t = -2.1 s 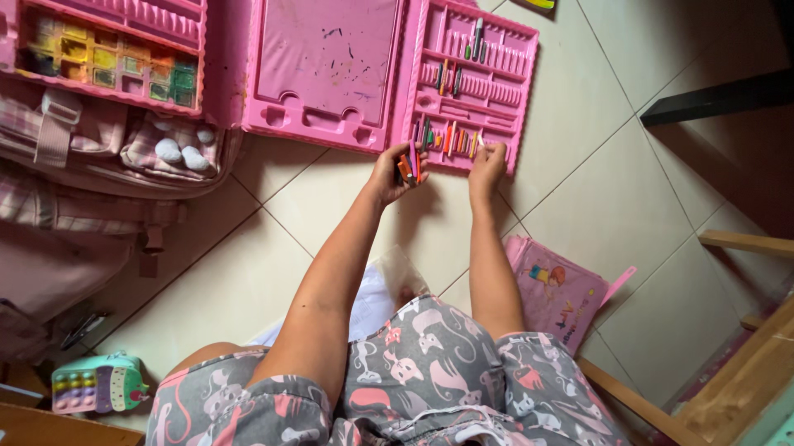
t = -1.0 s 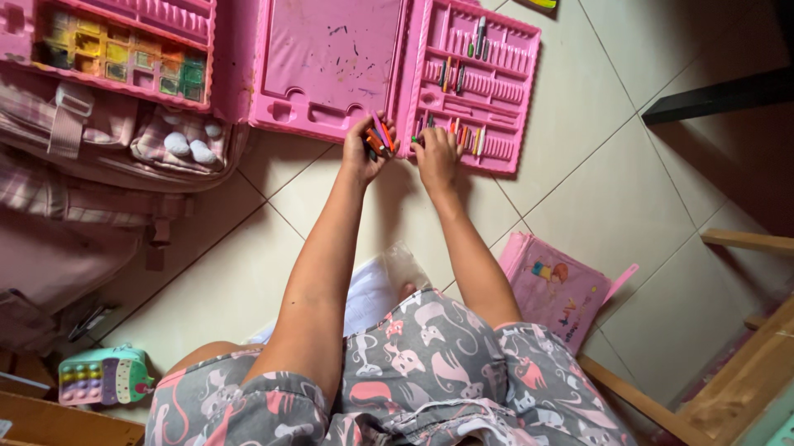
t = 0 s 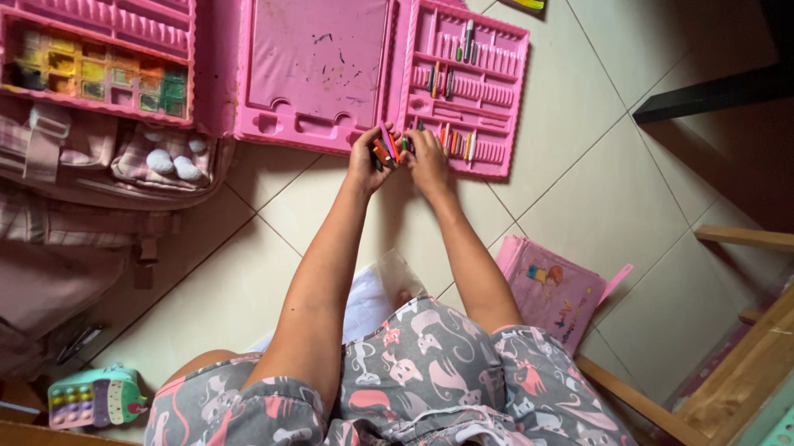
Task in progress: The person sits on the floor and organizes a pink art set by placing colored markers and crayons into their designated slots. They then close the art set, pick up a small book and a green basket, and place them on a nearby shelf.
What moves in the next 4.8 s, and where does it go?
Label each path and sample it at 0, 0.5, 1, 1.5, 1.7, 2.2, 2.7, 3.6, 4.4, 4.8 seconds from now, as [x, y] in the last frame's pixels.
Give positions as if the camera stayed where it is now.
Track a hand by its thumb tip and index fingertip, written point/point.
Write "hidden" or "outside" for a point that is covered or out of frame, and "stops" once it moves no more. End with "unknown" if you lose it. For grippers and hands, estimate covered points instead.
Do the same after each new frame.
bunch of assorted crayons: [385, 150] [387, 146] [400, 148] [404, 129] [427, 84] [491, 54] [484, 71] [434, 55] [445, 58] [438, 64]
green crayon: [406, 144] [483, 139] [478, 143] [480, 143] [480, 143] [480, 143] [480, 143] hidden hidden hidden
bright orange crayon: hidden hidden hidden hidden hidden hidden hidden [439, 49] [463, 50] [470, 83]
left hand: [377, 125]/[390, 123] [378, 124]/[391, 122] [395, 124]/[407, 123] [400, 105]/[412, 104] [421, 52]/[435, 52] [498, 18]/[512, 21] [484, 36]/[495, 38] [421, 23]/[433, 19] [435, 25]/[450, 22] [432, 31]/[446, 25]
right hand: [406, 153]/[408, 133] [477, 140]/[480, 137] [476, 151]/[478, 150] [468, 156]/[473, 148] [458, 164]/[470, 144] [557, 63]/[555, 55] [548, 30]/[540, 37] [465, 90]/[461, 78] [465, 46]/[476, 42] [477, 85]/[474, 94]

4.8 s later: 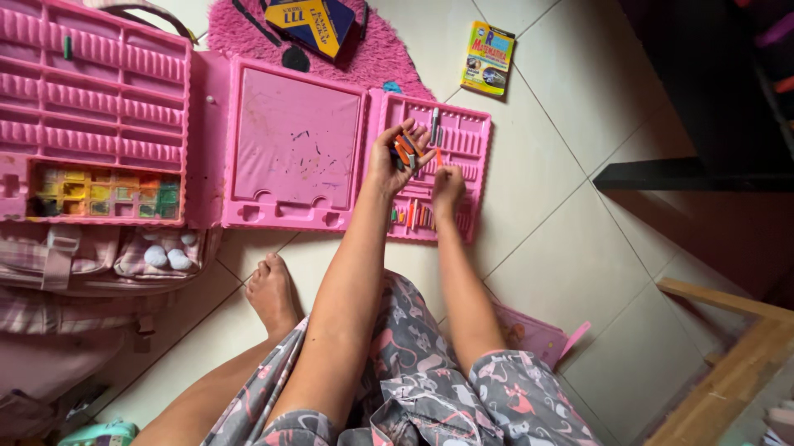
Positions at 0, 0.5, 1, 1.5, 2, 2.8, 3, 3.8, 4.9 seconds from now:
bunch of assorted crayons: [404, 151] [402, 150] [405, 149] [402, 146] [394, 145] stops
light orange crayon: hidden hidden [426, 146] [443, 160] [431, 158] stops
white crayon: hidden hidden hidden [404, 155] [403, 156] [395, 153] [395, 152] [406, 148] [437, 160]
left hand: [398, 125]/[412, 118] [394, 122]/[408, 116] [399, 125]/[414, 118] [395, 123]/[409, 116] [383, 125]/[396, 115] [376, 123]/[389, 113] [378, 122]/[390, 114] [383, 123]/[396, 114] [385, 123]/[399, 114]
right hand: [444, 162]/[442, 168] [423, 174]/[428, 163] [423, 150]/[432, 144] [443, 165]/[444, 172] [425, 175]/[430, 168] [455, 170]/[454, 173] [445, 165]/[447, 171] [432, 151]/[435, 144] [437, 172]/[439, 177]

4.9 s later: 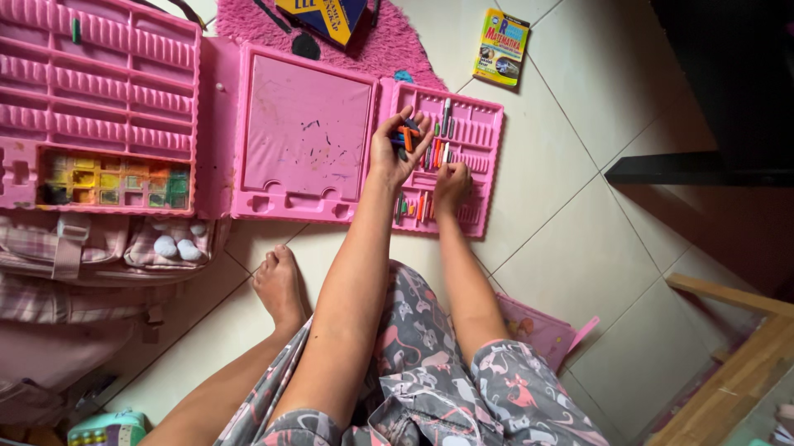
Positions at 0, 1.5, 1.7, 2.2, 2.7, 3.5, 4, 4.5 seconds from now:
bunch of assorted crayons: [404, 136] [391, 131] [385, 131] [375, 132] [381, 132] [385, 129] [397, 134] [438, 142]
short orange crayon: [408, 140] [400, 136] [394, 135] [384, 137] [391, 134] [394, 133] [408, 132] [496, 143]
left hand: [396, 115]/[409, 106] [378, 114]/[390, 103] [368, 115]/[382, 103] [359, 116]/[371, 104] [367, 115]/[379, 102] [370, 112]/[383, 100] [390, 112]/[404, 102] [432, 123]/[448, 111]
right hand: [447, 166]/[448, 171] [427, 153]/[427, 155] [412, 153]/[414, 159] [400, 156]/[410, 142] [405, 150]/[410, 146] [398, 162]/[405, 145] [411, 134]/[415, 138] [485, 154]/[482, 156]

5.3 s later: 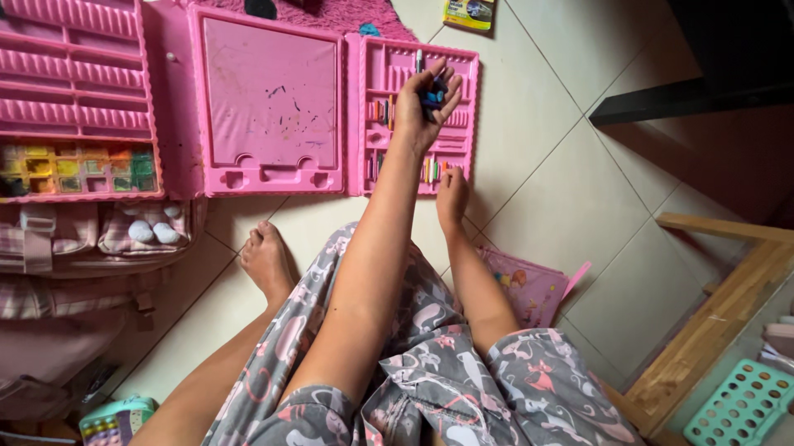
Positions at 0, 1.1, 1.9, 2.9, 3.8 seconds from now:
bunch of assorted crayons: [433, 95] [419, 88] [416, 88] [385, 82] [403, 84]
dark blue crayon: hidden hidden [423, 74] [423, 102] [445, 115]
left hand: [426, 72]/[443, 60] [410, 66]/[424, 52] [408, 64]/[425, 50] [371, 56]/[380, 36] [390, 57]/[400, 40]
right hand: [446, 172]/[447, 174] [433, 110]/[440, 113] [433, 86]/[435, 73] [420, 104]/[425, 92] [446, 116]/[450, 116]

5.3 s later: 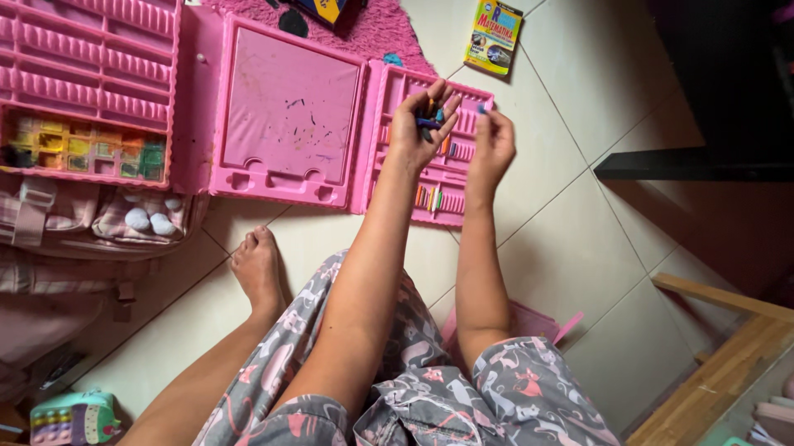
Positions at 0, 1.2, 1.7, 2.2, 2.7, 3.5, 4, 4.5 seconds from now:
bunch of assorted crayons: [429, 118] [448, 124] [442, 119] [431, 120] [441, 121] [443, 121] [444, 117] [449, 116]
short blue crayon: [481, 109] [462, 148] hidden hidden hidden [456, 150] stops
blue-violet crayon: hidden hidden hidden [430, 124] [437, 121] [437, 124] [436, 120] [447, 123]
left hand: [424, 93]/[442, 82] [443, 94]/[462, 82] [438, 93]/[456, 80] [425, 93]/[444, 82] [438, 93]/[458, 82] [434, 89]/[454, 82] [436, 89]/[455, 80] [438, 85]/[469, 84]
right hand: [480, 123]/[481, 119] [452, 140]/[458, 151] [453, 153]/[458, 152] [445, 123]/[447, 104] [461, 132]/[464, 127] [464, 151]/[468, 154] [465, 144]/[468, 145] [445, 127]/[453, 115]

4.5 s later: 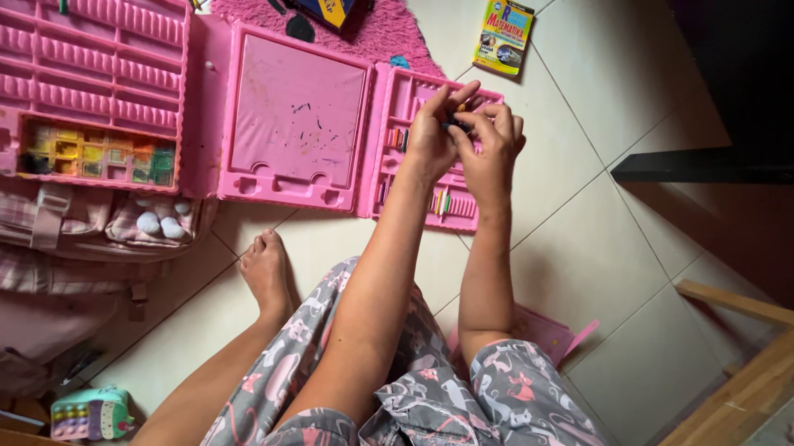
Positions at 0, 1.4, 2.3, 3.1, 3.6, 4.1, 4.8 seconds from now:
bunch of assorted crayons: [455, 119] [427, 115] [444, 126] [438, 108] [428, 105] [395, 90] [382, 122]
blue-violet crayon: [452, 126] [474, 155] stops
black crayon: hidden hidden [444, 135] [442, 124] [503, 99] [419, 133] [409, 144]
left hand: [444, 87]/[475, 86] [416, 88]/[436, 81] [435, 96]/[456, 89] [429, 84]/[460, 78] [418, 83]/[443, 74] [388, 68]/[404, 58] [376, 106]/[390, 98]
right hand: [448, 131]/[457, 117] [474, 160]/[478, 160] [464, 165]/[475, 150] [451, 133]/[452, 119] [504, 109]/[503, 110] [420, 130]/[426, 140] [415, 157]/[420, 141]

